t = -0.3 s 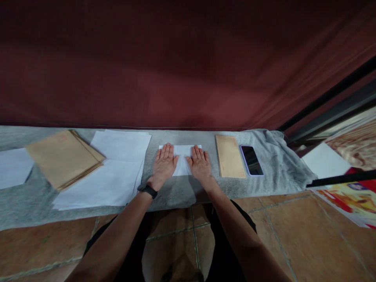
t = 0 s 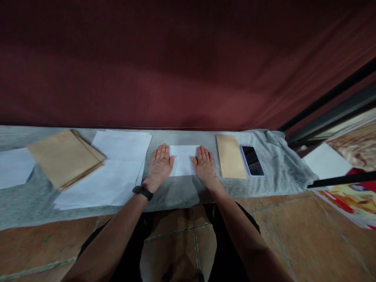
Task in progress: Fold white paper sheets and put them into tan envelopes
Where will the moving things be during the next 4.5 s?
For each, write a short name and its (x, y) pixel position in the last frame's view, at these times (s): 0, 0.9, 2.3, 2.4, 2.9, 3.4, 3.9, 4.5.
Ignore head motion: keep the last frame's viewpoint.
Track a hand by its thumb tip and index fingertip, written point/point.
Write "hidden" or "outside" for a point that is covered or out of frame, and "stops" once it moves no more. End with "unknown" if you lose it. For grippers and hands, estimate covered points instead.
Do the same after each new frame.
folded white paper sheet: (182, 161) (181, 160) (180, 160) (181, 160) (181, 160) (182, 159) (186, 144) (179, 167)
left hand: (173, 157)/(167, 147) (182, 182)/(182, 167) (181, 162)/(180, 151) (180, 160)/(177, 150) (171, 156)/(165, 146) (171, 155)/(164, 146) (154, 139)/(156, 133) (173, 159)/(181, 160)
right hand: (193, 158)/(198, 148) (184, 182)/(187, 167) (184, 163)/(185, 154) (185, 162)/(186, 152) (198, 157)/(203, 150) (200, 157)/(200, 160) (197, 164)/(193, 163) (195, 177)/(191, 168)

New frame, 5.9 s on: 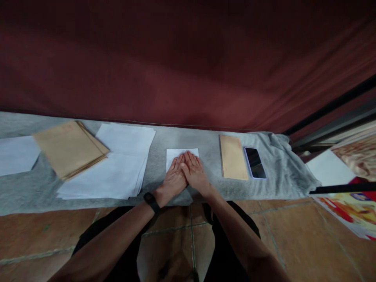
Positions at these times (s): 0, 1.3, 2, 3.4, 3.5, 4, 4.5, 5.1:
left hand: (187, 174)/(191, 160) (177, 172)/(184, 167) (183, 164)/(185, 153) (187, 171)/(188, 157) (188, 174)/(190, 159) (189, 175)/(184, 159) (187, 174)/(182, 158) (184, 174)/(182, 158)
right hand: (183, 165)/(184, 155) (194, 165)/(198, 153) (184, 162)/(185, 153) (189, 167)/(189, 156) (188, 170)/(188, 158) (192, 171)/(195, 158) (196, 170)/(198, 158) (184, 174)/(185, 161)

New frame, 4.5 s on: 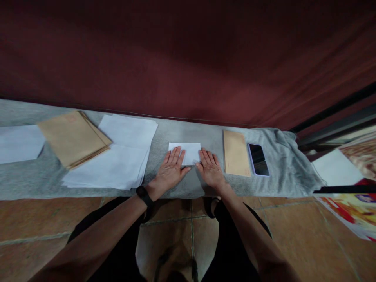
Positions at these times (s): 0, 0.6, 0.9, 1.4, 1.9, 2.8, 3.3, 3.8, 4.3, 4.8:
folded white paper sheet: (184, 154) (185, 154) (185, 154) (185, 154) (185, 154) (185, 153) (185, 153) (185, 154) (195, 143) (185, 153)
left hand: (189, 168)/(184, 152) (185, 168)/(184, 152) (187, 168)/(184, 152) (184, 162)/(178, 148) (176, 154)/(171, 141) (186, 157)/(183, 144) (180, 156)/(174, 142) (180, 155)/(173, 142) (192, 151)/(189, 139) (182, 152)/(183, 148)
right hand: (197, 164)/(200, 152) (186, 168)/(187, 155) (189, 166)/(189, 154) (192, 164)/(195, 151) (197, 161)/(200, 150) (191, 155)/(194, 145) (196, 156)/(200, 145) (200, 154)/(200, 154) (202, 148)/(200, 145) (191, 155)/(188, 147)

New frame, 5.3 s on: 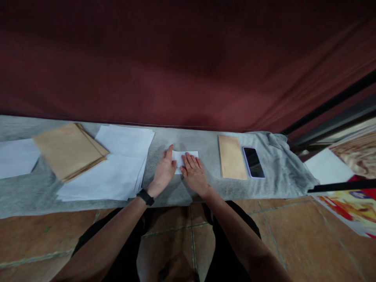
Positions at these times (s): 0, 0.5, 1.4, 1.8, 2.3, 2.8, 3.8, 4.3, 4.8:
left hand: (173, 161)/(172, 147) (187, 168)/(183, 155) (175, 165)/(171, 152) (183, 170)/(183, 157) (178, 167)/(173, 154) (177, 167)/(170, 153) (177, 167)/(171, 153) (191, 179)/(188, 163) (185, 179)/(187, 164)
right hand: (182, 169)/(184, 157) (187, 168)/(186, 157) (197, 165)/(198, 154) (186, 168)/(187, 156) (191, 165)/(195, 154) (198, 162)/(199, 157) (197, 162)/(197, 164) (196, 160)/(197, 156) (184, 177)/(186, 164)

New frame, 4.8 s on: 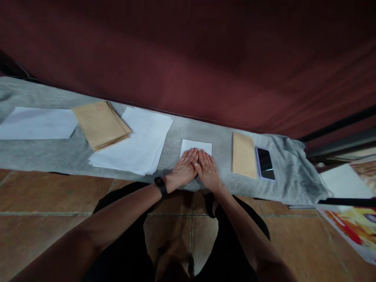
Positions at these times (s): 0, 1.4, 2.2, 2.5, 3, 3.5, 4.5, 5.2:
left hand: (196, 167)/(200, 154) (190, 169)/(186, 154) (192, 173)/(196, 162) (192, 174)/(196, 162) (192, 174)/(194, 162) (186, 173)/(183, 159) (192, 155)/(189, 143) (193, 156)/(192, 144)
right hand: (196, 165)/(199, 153) (201, 165)/(205, 154) (202, 166)/(208, 154) (202, 166)/(207, 155) (194, 173)/(196, 161) (203, 174)/(208, 162) (201, 154)/(205, 145) (199, 153)/(200, 144)

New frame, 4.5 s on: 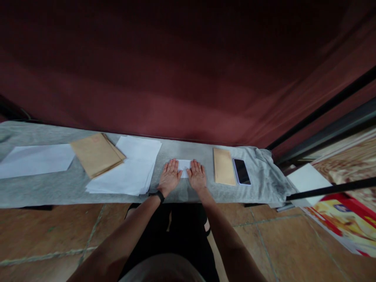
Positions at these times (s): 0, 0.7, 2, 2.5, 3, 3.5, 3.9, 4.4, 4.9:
left hand: (180, 172)/(178, 162) (181, 173)/(180, 162) (180, 178)/(182, 168) (180, 177)/(181, 168) (186, 188)/(186, 176) (185, 185)/(186, 174) (182, 180)/(185, 170) (179, 179)/(176, 168) (178, 180)/(174, 168)
right hand: (188, 170)/(191, 162) (186, 170)/(187, 162) (197, 172)/(198, 166) (196, 170)/(197, 170) (194, 179)/(193, 180) (193, 177)/(194, 172) (184, 178)/(185, 170) (187, 178)/(192, 169) (186, 184)/(190, 174)

